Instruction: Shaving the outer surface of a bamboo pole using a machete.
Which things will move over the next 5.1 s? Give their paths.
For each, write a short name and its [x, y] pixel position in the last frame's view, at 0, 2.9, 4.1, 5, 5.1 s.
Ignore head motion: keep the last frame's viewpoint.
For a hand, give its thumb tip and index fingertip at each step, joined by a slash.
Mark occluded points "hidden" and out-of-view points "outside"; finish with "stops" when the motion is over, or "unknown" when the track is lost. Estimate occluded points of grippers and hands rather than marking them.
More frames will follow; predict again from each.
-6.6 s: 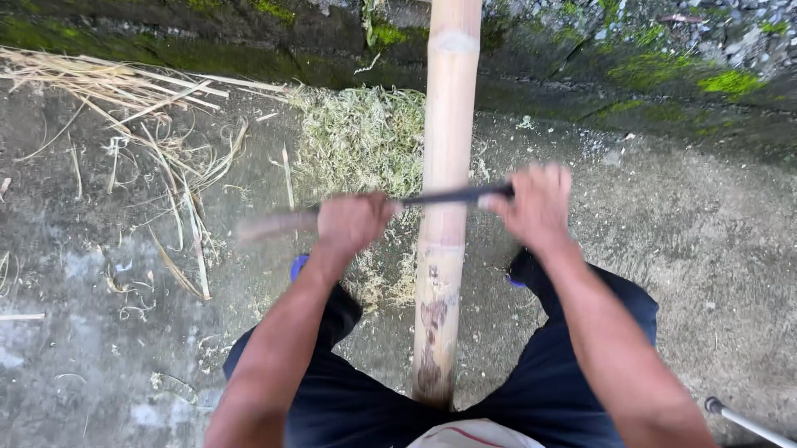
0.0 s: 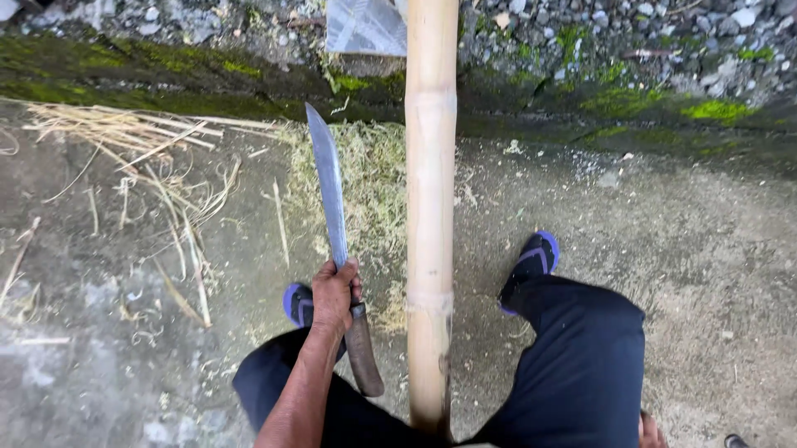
machete with wooden handle: [339, 249] [307, 264] [358, 213] [318, 230] [299, 198]
bamboo pole: [430, 205] [430, 205] [406, 184] [405, 175] [403, 177]
left hand: [354, 259]/[352, 268] [345, 273]/[337, 278] [388, 260]/[376, 263] [340, 243]/[349, 253] [320, 223]/[333, 231]

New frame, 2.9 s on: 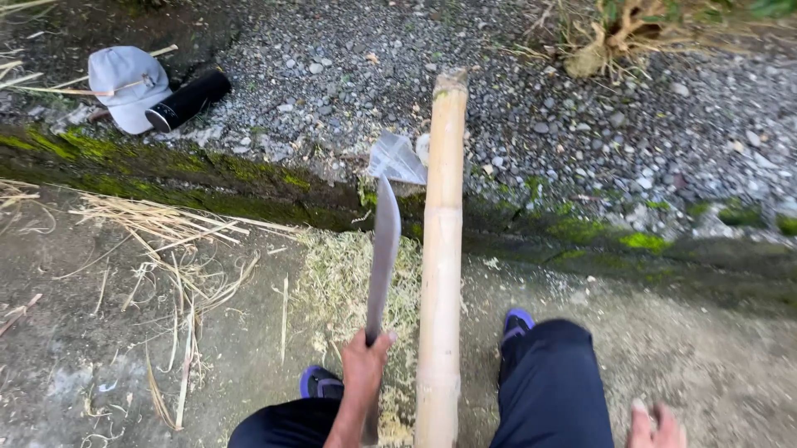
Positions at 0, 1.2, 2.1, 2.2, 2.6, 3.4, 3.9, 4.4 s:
machete with wooden handle: [376, 311] [406, 283] [380, 289] [368, 264] [364, 127] [353, 126] stops
bamboo pole: [441, 286] [436, 269] [436, 262] [435, 263] [442, 259] [437, 260] [453, 267] [450, 278]
left hand: [391, 333]/[382, 339] [423, 329]/[411, 332] [386, 309]/[392, 319] [371, 291]/[379, 299] [351, 159]/[346, 155] [387, 171]/[369, 167] [361, 282]/[331, 278] [376, 269]/[362, 256]

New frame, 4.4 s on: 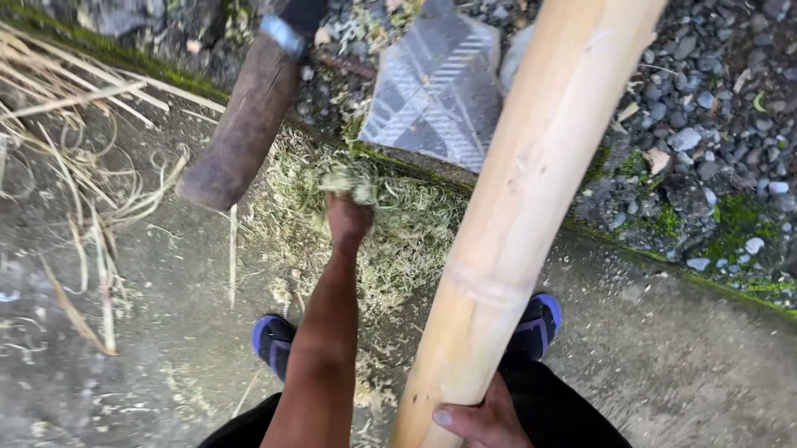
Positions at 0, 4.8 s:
bunch of green bamboo shavings: [355, 193] [449, 277]
left hand: [372, 207]/[354, 182] [426, 314]/[442, 275]

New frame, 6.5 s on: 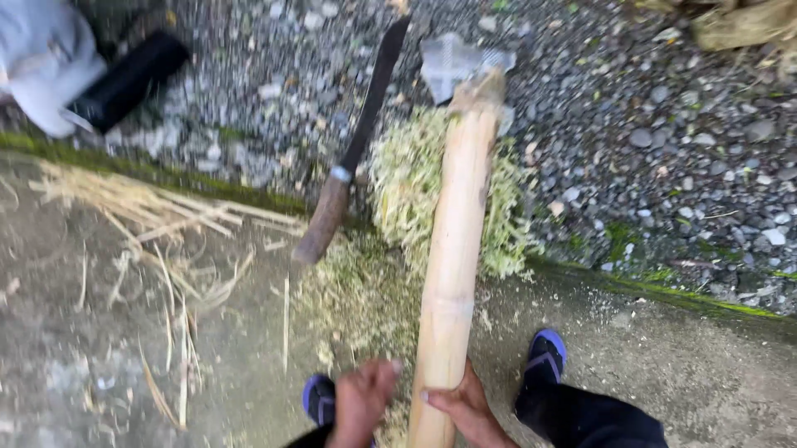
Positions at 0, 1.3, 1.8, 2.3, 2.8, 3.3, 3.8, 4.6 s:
machete with wooden handle: [357, 143] [361, 344] [332, 346] [408, 351] [432, 380] [436, 375] [422, 293] outside
bamboo pole: [447, 317] [452, 346] stops
left hand: [396, 358]/[391, 361] [370, 377]/[372, 369] [369, 383]/[379, 373] [399, 376]/[400, 365] [416, 379]/[407, 364] [424, 358]/[408, 360] [413, 282]/[381, 281] [402, 424]/[367, 429]
right hand: [428, 388]/[440, 350] [638, 441]/[645, 431] unknown

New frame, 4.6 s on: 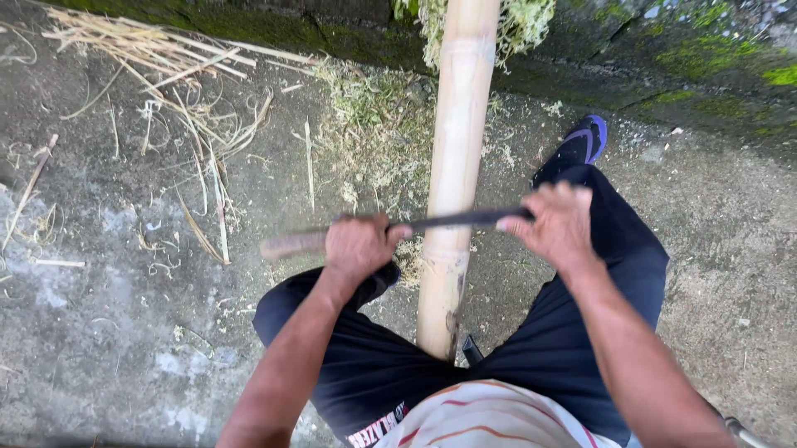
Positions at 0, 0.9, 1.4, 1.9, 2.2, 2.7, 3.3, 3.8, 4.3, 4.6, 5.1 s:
machete with wooden handle: [417, 225] [423, 158] [424, 157] [428, 147] [417, 265] [410, 215] [416, 224] [412, 255] [420, 237] [431, 102] [429, 108]
left hand: [409, 227]/[377, 242] [425, 162]/[386, 180] [428, 163]/[390, 184] [437, 151]/[398, 169] [424, 262]/[396, 272] [425, 222]/[396, 230] [424, 246]/[396, 256] [418, 254]/[388, 257] [417, 238]/[389, 246] [430, 100]/[397, 121] [422, 98]/[393, 114]
right hand: [500, 228]/[527, 214] [517, 159]/[541, 155] [519, 166]/[542, 159] [521, 153]/[543, 150] [505, 269]/[528, 257] [502, 224]/[525, 209] [502, 253]/[522, 239] [497, 261]/[522, 246] [504, 242]/[529, 225] [524, 115]/[552, 100] [519, 103]/[551, 84]

